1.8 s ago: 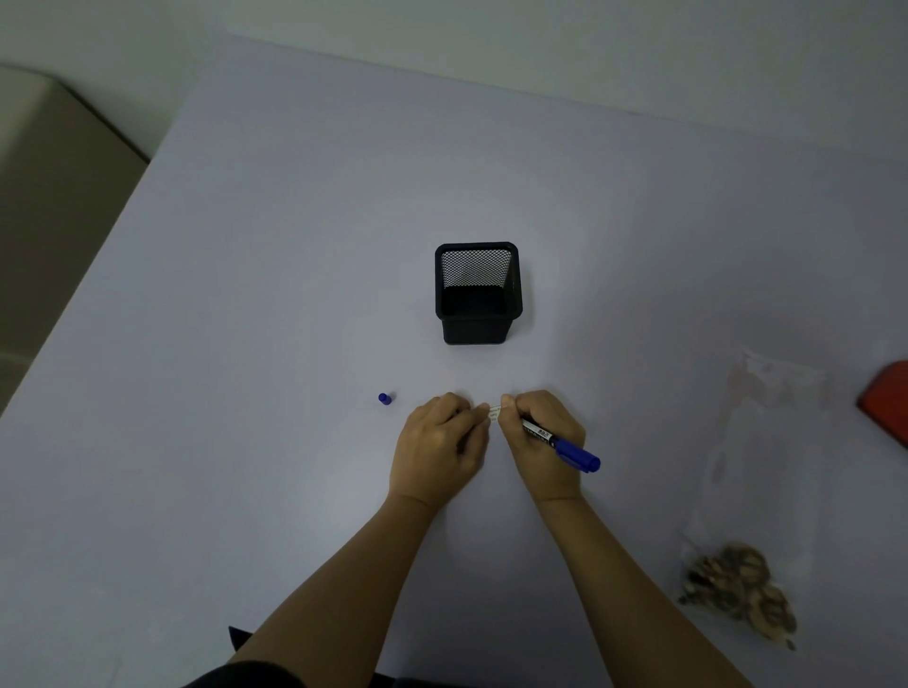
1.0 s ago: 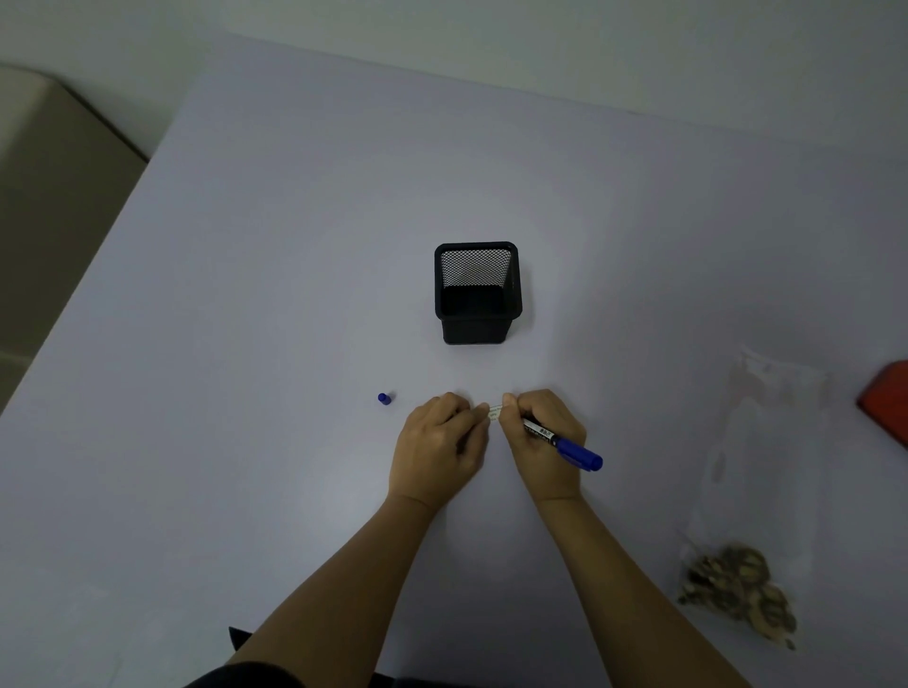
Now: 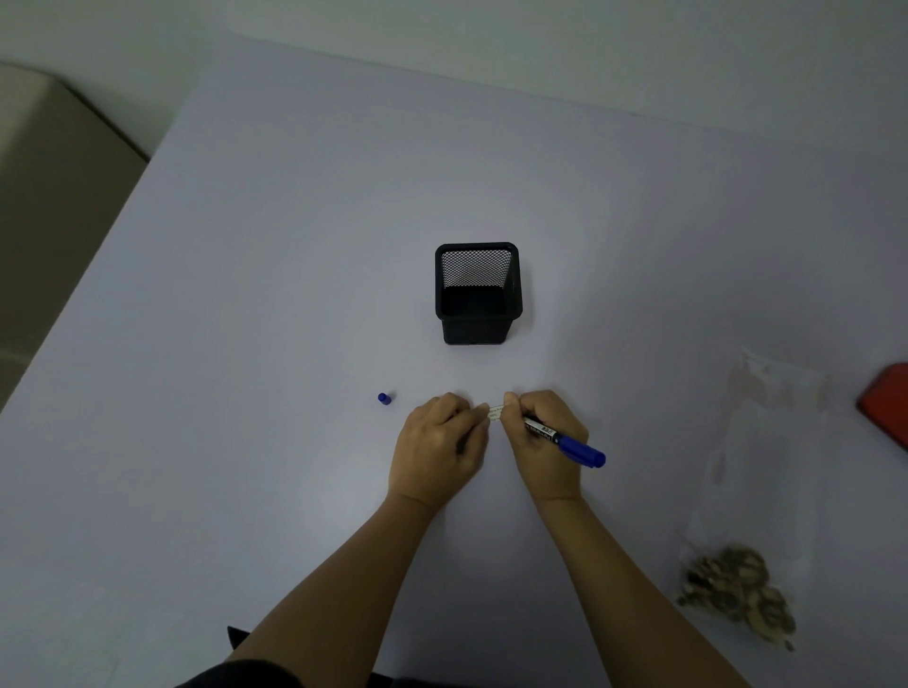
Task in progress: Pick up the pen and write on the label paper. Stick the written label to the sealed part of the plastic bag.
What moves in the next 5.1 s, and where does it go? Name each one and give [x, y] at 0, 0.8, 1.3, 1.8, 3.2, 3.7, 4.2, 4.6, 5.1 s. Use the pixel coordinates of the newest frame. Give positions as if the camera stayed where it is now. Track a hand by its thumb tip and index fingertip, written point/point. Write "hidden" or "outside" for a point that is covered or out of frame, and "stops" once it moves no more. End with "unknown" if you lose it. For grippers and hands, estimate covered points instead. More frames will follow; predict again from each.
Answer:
blue marker pen: hidden [649, 419] [671, 407] [645, 393] [593, 344] [483, 295] [489, 280] stops
small blue pen cap: [383, 397] [383, 397] [383, 397] hidden [493, 366] hidden hidden hidden hidden
black mesh pen holder: [478, 292] [478, 292] [478, 292] [478, 292] [478, 292] [460, 306] [464, 293] stops
left hand: [482, 418]/[480, 414] [484, 416]/[482, 407] [463, 406]/[468, 400] [392, 408]/[403, 399] [470, 349]/[494, 348] [434, 305]/[445, 291] [415, 331]/[406, 304] [492, 429]/[484, 410] [495, 417]/[490, 418]

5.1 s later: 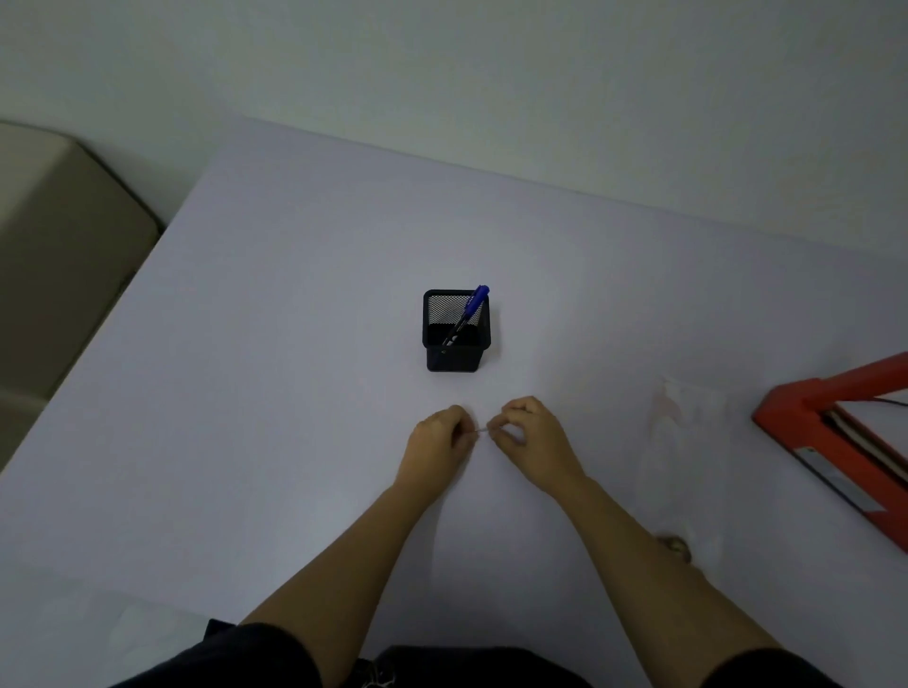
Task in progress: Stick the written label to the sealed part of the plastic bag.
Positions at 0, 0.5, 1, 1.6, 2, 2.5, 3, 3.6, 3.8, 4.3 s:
small printed label sticker: [482, 430] [542, 370] [600, 360] [576, 379] [577, 392] [467, 336] [437, 430] [683, 446] [716, 454] [690, 452]
white label backing paper: hidden hidden hidden hidden [566, 358] [545, 367] [466, 438] stops
left hand: [470, 430]/[466, 431] [513, 365]/[523, 339] [539, 358]/[546, 324] [518, 349]/[537, 341] [518, 372]/[531, 359] [424, 338]/[437, 337] [409, 431]/[419, 429] [648, 436]/[658, 437] [687, 443]/[696, 444] [666, 440]/[671, 442]
right hand: [495, 429]/[491, 421] [550, 372]/[545, 354] [596, 355]/[597, 337] [580, 373]/[583, 356] [588, 381]/[614, 336] [550, 394]/[551, 370] [470, 448]/[475, 427] [705, 474]/[710, 450] [688, 478]/[707, 437] [687, 480]/[703, 446]

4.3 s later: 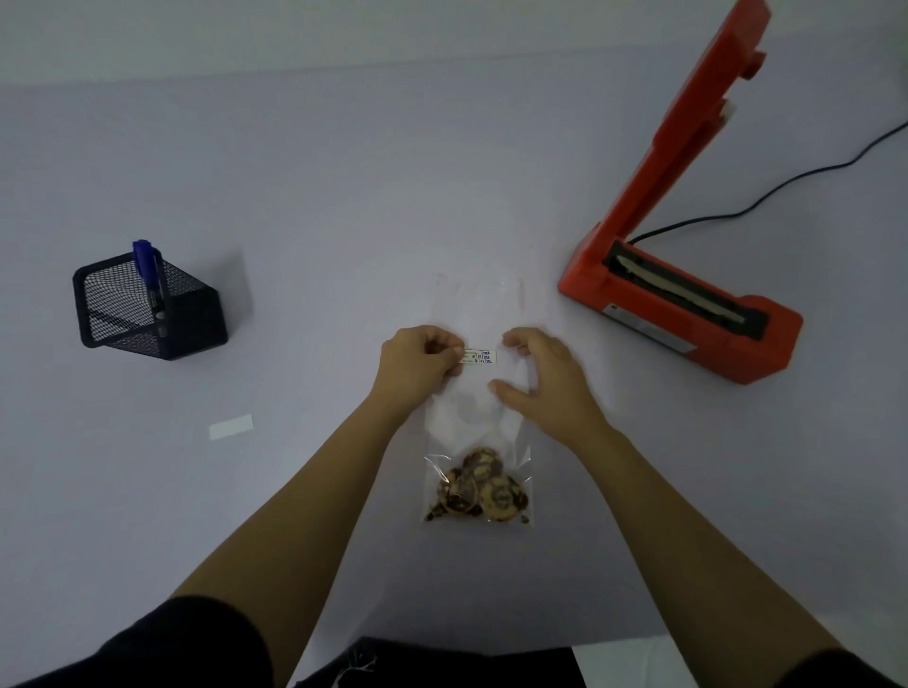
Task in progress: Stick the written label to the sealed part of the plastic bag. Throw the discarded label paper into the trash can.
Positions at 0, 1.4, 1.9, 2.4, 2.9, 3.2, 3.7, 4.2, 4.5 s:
small printed label sticker: [477, 356] [479, 356] [481, 358] [481, 357] [483, 355] [485, 354] [466, 386] [466, 386] [354, 143]
clear plastic bag of dried slices: [480, 404] [480, 404] [480, 404] [480, 404] [480, 404] [480, 404] [480, 404] [454, 379] [401, 231]
left hand: [457, 350]/[461, 350] [451, 376]/[449, 343] [459, 383]/[461, 351] [454, 377]/[458, 345] [453, 377]/[451, 345] [452, 368]/[451, 340] [368, 347]/[378, 339] [408, 399]/[400, 384] [355, 256]/[346, 247]
right hand: [492, 385]/[505, 341] [496, 379]/[494, 343] [496, 381]/[489, 349] [496, 379]/[494, 341] [497, 378]/[498, 338] [499, 377]/[498, 337] [532, 374]/[539, 339] [444, 453]/[501, 364] [393, 304]/[453, 223]

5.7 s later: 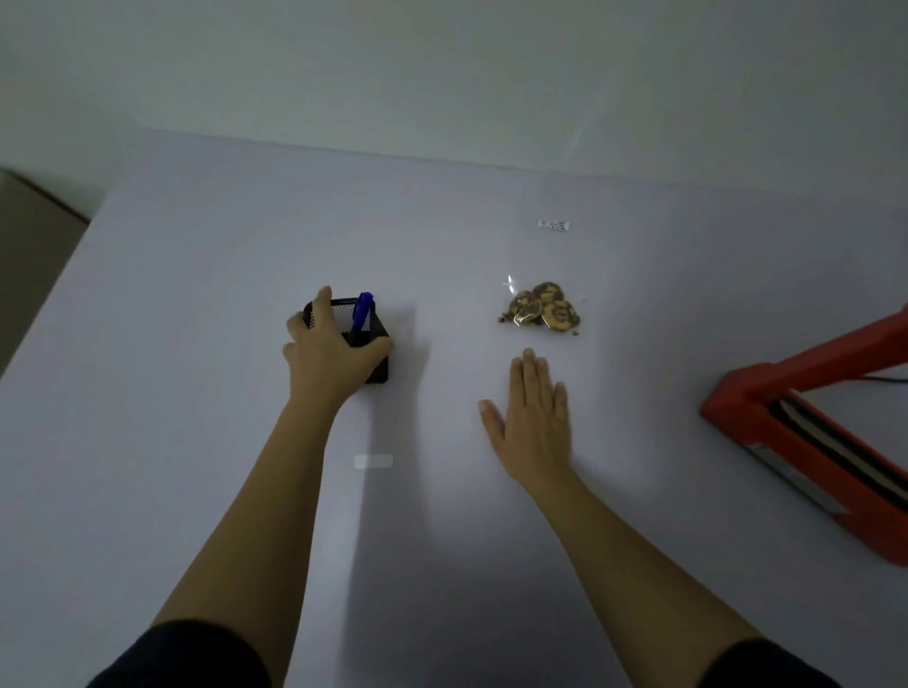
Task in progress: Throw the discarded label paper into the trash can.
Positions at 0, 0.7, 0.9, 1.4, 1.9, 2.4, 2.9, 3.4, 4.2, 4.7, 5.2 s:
blue marker pen: [359, 321] [498, 138] [507, 130] [491, 151] stops
white label backing paper: [373, 461] [373, 461] [373, 461] [373, 461] [346, 486] [311, 518] [274, 552] outside [233, 654] hidden hidden
black mesh pen holder: [355, 339] [487, 166] [494, 161] [483, 162] stops
left hand: [390, 340]/[327, 289] [519, 160]/[460, 109] [526, 150]/[465, 103] [500, 306]/[498, 278] [389, 465]/[395, 440] [384, 465]/[382, 462] [251, 550]/[248, 549] outside [233, 652]/[235, 650] [256, 649]/[258, 655] outside
right hand: [489, 401]/[521, 362] [489, 404]/[523, 359] [490, 404]/[524, 358] [491, 403]/[524, 359] [490, 406]/[524, 361] [488, 408]/[522, 361] [355, 487]/[385, 429] outside [292, 599]/[305, 577] [289, 601]/[302, 585] outside

